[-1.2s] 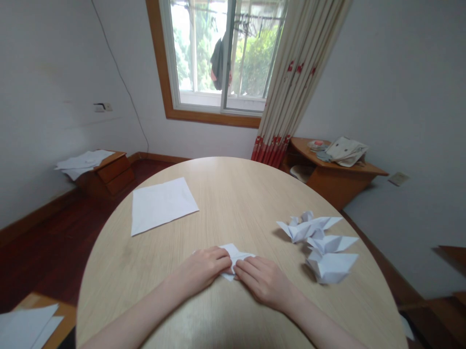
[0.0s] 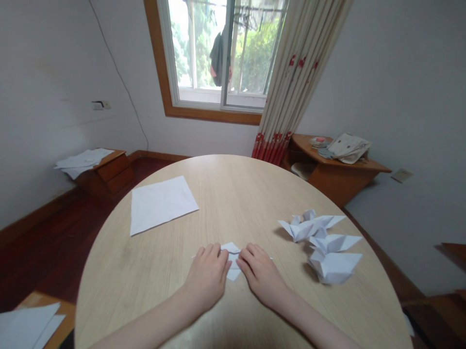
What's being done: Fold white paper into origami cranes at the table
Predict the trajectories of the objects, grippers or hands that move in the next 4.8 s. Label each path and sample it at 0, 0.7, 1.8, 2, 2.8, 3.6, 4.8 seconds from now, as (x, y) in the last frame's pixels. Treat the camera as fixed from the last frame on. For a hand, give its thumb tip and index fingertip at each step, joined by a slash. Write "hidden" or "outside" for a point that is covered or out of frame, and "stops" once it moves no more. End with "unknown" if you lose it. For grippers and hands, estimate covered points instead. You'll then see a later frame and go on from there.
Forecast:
left hand: (227, 260)/(226, 264) (229, 257)/(223, 263) (228, 260)/(221, 258) (224, 261)/(220, 259) (216, 257)/(210, 246) (226, 263)/(234, 256) (238, 278)/(235, 260)
right hand: (239, 258)/(240, 266) (239, 256)/(241, 265) (241, 257)/(244, 261) (241, 259)/(246, 262) (244, 260)/(248, 261) (250, 255)/(249, 257) (250, 256)/(240, 259)

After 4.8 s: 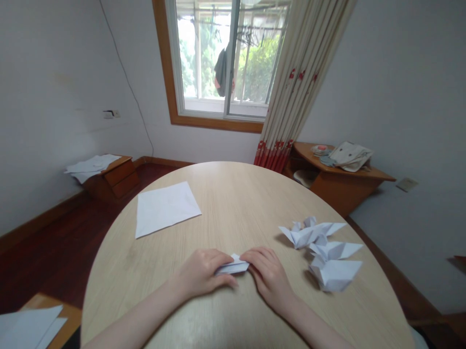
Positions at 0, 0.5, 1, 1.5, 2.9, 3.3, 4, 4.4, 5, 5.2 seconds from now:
left hand: (238, 282)/(236, 264) (231, 256)/(227, 263) (224, 249)/(218, 264) (224, 254)/(228, 254) (222, 278)/(239, 256) (227, 282)/(240, 259) (229, 253)/(223, 260) (227, 253)/(226, 251) (232, 266)/(238, 251) (234, 270)/(238, 251)
right hand: (251, 261)/(240, 263) (255, 261)/(246, 245) (243, 269)/(231, 258) (242, 270)/(228, 256) (249, 271)/(234, 261) (249, 265)/(239, 265) (247, 255)/(249, 263) (249, 256)/(245, 254) (245, 266)/(233, 250) (246, 269)/(233, 251)

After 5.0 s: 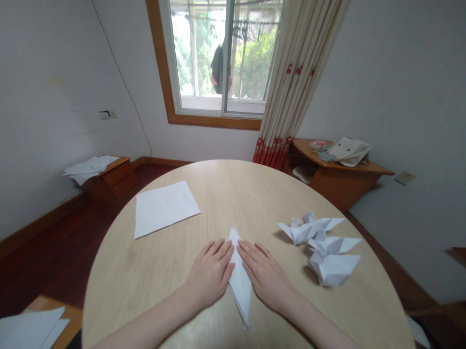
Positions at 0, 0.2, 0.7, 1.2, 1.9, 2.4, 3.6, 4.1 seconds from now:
partly folded white origami paper: (238, 270) (238, 271) (238, 270) (239, 271) (241, 271) (239, 272) (251, 276) (254, 278)
left hand: (232, 264)/(238, 249) (233, 268)/(238, 249) (235, 274)/(237, 250) (238, 278)/(236, 251) (233, 273)/(228, 260) (225, 255)/(223, 249) (239, 271)/(237, 273) (240, 270)/(233, 278)
right hand: (245, 263)/(232, 248) (245, 266)/(233, 249) (244, 270)/(233, 249) (246, 269)/(234, 250) (252, 263)/(237, 258) (251, 275)/(235, 267) (254, 259)/(251, 264) (254, 258)/(258, 265)

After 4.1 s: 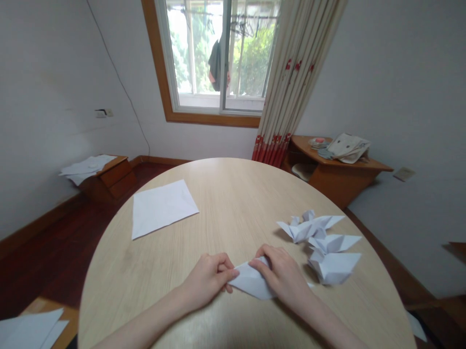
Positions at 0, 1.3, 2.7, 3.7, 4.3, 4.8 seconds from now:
partly folded white origami paper: (253, 278) (243, 264) (234, 261) (237, 256) stops
left hand: (239, 270)/(232, 278) (223, 258)/(221, 265) (217, 248)/(223, 252) (235, 274)/(240, 267) (238, 271)/(235, 272) (236, 263)/(236, 268)
right hand: (253, 257)/(258, 265) (250, 254)/(244, 248) (240, 278)/(227, 256) (246, 268)/(236, 263) (246, 271)/(240, 273) (244, 260)/(244, 269)

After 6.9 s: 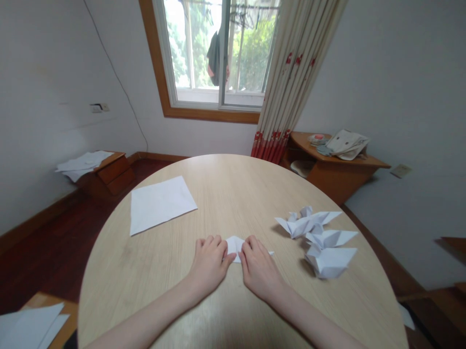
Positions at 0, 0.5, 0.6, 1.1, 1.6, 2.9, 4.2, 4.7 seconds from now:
partly folded white origami paper: (235, 249) (234, 249) (235, 249) (236, 250) (237, 250) (239, 251) (234, 264) (233, 264)
left hand: (233, 251)/(225, 258) (232, 252)/(224, 254) (231, 252)/(224, 254) (225, 256)/(222, 256) (225, 257)/(221, 256) (221, 255)/(219, 260) (226, 252)/(230, 257) (227, 255)/(223, 253)
right hand: (244, 252)/(241, 256) (245, 251)/(246, 253) (245, 251)/(247, 253) (251, 253)/(252, 257) (262, 250)/(255, 257) (259, 257)/(258, 264) (235, 283)/(243, 297) (255, 260)/(233, 252)

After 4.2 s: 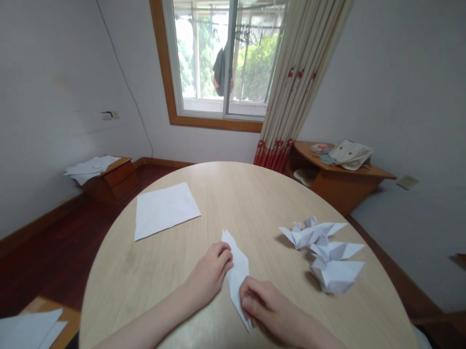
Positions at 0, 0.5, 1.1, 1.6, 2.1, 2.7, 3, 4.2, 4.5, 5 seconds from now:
left hand: (229, 261)/(233, 266) (230, 264)/(226, 262) (225, 262)/(230, 268) (241, 282)/(235, 278) (236, 279)/(231, 283) (231, 269)/(229, 275) (230, 266)/(228, 273) (230, 268)/(226, 271) (228, 269)/(221, 265) (220, 270)/(214, 261)
right hand: (239, 294)/(246, 309) (259, 271)/(236, 261) (252, 281)/(232, 281) (245, 281)/(235, 284) (248, 278)/(241, 282) (244, 268)/(244, 278) (243, 267)/(245, 276) (245, 269)/(242, 269) (250, 268)/(250, 263) (255, 273)/(253, 264)

